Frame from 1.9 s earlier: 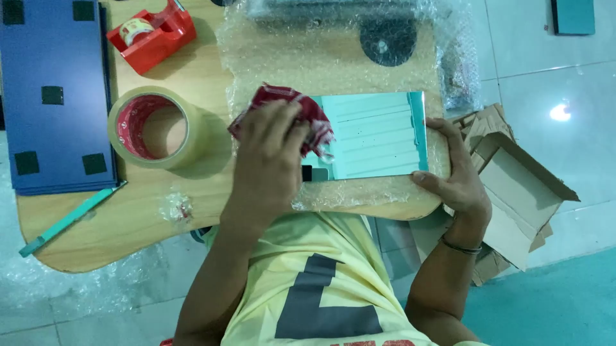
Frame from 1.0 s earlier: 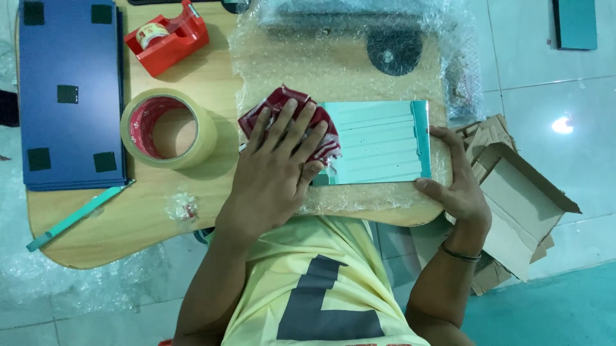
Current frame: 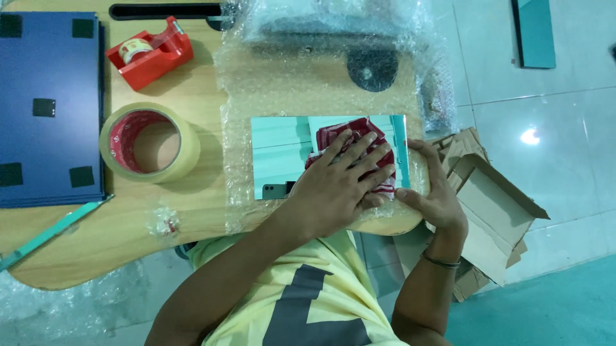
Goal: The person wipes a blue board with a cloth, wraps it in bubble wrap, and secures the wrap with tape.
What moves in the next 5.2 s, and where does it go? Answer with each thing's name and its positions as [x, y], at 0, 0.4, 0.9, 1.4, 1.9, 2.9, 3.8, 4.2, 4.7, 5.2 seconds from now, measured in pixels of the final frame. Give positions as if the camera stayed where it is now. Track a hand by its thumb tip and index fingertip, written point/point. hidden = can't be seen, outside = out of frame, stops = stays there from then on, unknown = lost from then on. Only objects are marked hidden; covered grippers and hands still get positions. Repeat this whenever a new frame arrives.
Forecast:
red and white checked cloth: [352, 159] [375, 138] [375, 170] [294, 174] [287, 140] [281, 163] [391, 165] [339, 185] [281, 166] [327, 136]
left hand: [383, 200]/[388, 164] [415, 176]/[410, 140] [400, 202]/[405, 187] [335, 211]/[330, 194] [335, 183]/[321, 138] [316, 208]/[312, 165] [420, 236]/[424, 170] [362, 232]/[371, 198] [310, 205]/[313, 171] [370, 196]/[358, 129]
right hand: [397, 197]/[409, 146] [396, 191]/[413, 136] [393, 202]/[424, 132] [393, 198]/[424, 133] [395, 199]/[424, 133] [396, 206]/[422, 140] [405, 206]/[429, 138] stops

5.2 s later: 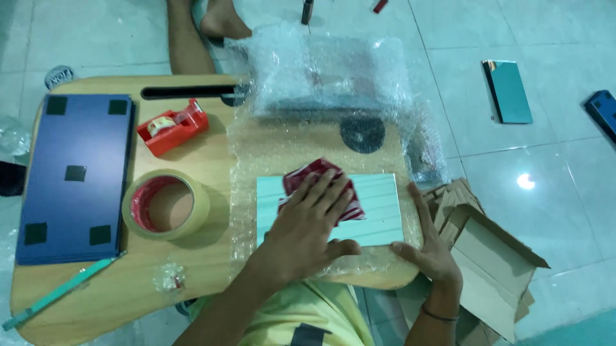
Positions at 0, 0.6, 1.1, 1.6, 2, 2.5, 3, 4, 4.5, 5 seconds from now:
red and white checked cloth: [321, 195] [369, 218] [299, 239] [281, 210] [310, 188] [365, 210] [278, 240] [360, 191] [315, 228] [259, 232]
left hand: [363, 249]/[348, 187] [404, 280]/[398, 222] [335, 291]/[330, 242] [324, 249]/[308, 203] [365, 234]/[333, 176] [407, 272]/[397, 210] [312, 287]/[307, 233] [404, 251]/[392, 188] [342, 276]/[343, 249] [287, 263]/[285, 233]
right hand: [393, 251]/[411, 189] [391, 248]/[412, 186] [390, 253]/[403, 185] [392, 250]/[404, 183] [390, 248]/[401, 183] stops

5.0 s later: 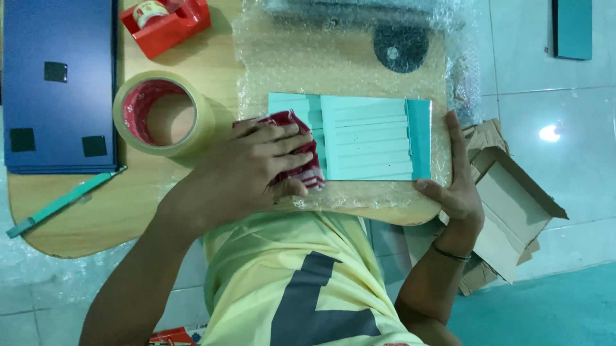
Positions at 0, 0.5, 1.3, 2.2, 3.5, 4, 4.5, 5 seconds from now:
red and white checked cloth: [280, 150] [325, 111] [406, 133] [287, 140] [400, 144] [316, 161] [301, 129] [371, 105]
left hand: [308, 188]/[308, 155] [373, 163]/[357, 103] [421, 174]/[436, 142] [313, 175]/[317, 153] [434, 211]/[436, 148] [343, 212]/[349, 168] [322, 161]/[332, 125] [393, 133]/[409, 110]
right hand: [418, 189]/[447, 117] [421, 189]/[451, 118] [435, 188]/[465, 116] [418, 190]/[451, 119] [419, 189]/[453, 119] [417, 191]/[452, 119] [422, 192]/[453, 120] [423, 185]/[464, 118]

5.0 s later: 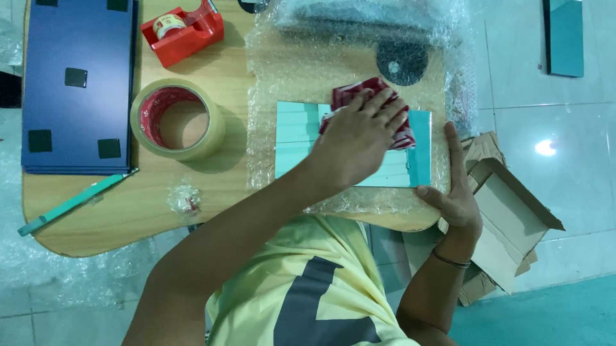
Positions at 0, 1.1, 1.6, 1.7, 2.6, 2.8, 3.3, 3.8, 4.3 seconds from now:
red and white checked cloth: [369, 115] [394, 146] [393, 157] [384, 161] [269, 157] [276, 135] [375, 118] [397, 136] [375, 155]
left hand: [390, 140]/[404, 119] [417, 172]/[427, 147] [412, 174]/[416, 182] [399, 192]/[413, 181] [275, 175]/[301, 165] [283, 160]/[310, 137] [399, 148]/[412, 127] [415, 160]/[433, 146] [386, 178]/[402, 179]
right hand: [420, 190]/[455, 126] [428, 187]/[458, 126] [433, 194]/[456, 128] [426, 189]/[454, 126] [422, 190]/[452, 128] [423, 190]/[453, 127] [418, 188]/[456, 126] stops

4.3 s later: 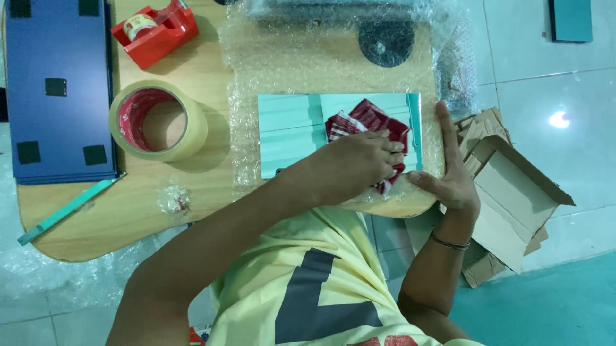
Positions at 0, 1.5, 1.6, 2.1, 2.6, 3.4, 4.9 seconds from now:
red and white checked cloth: [368, 142] [308, 107] [323, 104] [385, 106] [352, 144] [270, 132] [386, 129]
left hand: [380, 166]/[397, 165] [330, 130]/[349, 105] [345, 125]/[366, 103] [417, 123]/[426, 110] [383, 164]/[381, 173] [289, 162]/[303, 124] [407, 157]/[424, 144]
right hand: [415, 174]/[450, 107] [416, 174]/[447, 102] [415, 172]/[447, 102] [417, 176]/[445, 101] [412, 172]/[446, 100] [415, 182]/[435, 102] [418, 176]/[447, 102]

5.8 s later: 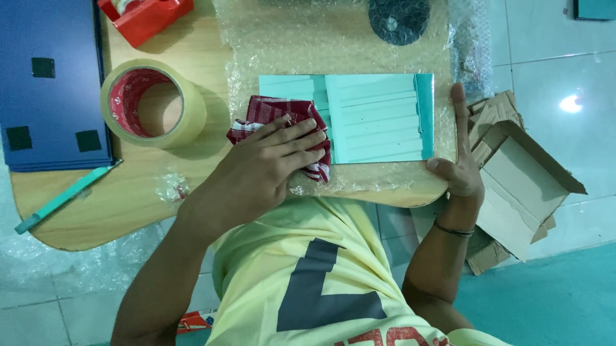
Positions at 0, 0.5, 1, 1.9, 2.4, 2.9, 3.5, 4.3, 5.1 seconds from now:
red and white checked cloth: [282, 136] [311, 90] [399, 91] [352, 134] [252, 143] [256, 89] [372, 87] [366, 143] [267, 122]
left hand: [292, 170]/[319, 149] [319, 119]/[353, 87] [429, 103]/[441, 93] [374, 174]/[385, 152] [275, 174]/[292, 149] [280, 118]/[286, 81] [397, 117]/[413, 92] [394, 180]/[401, 158] [282, 156]/[301, 116]

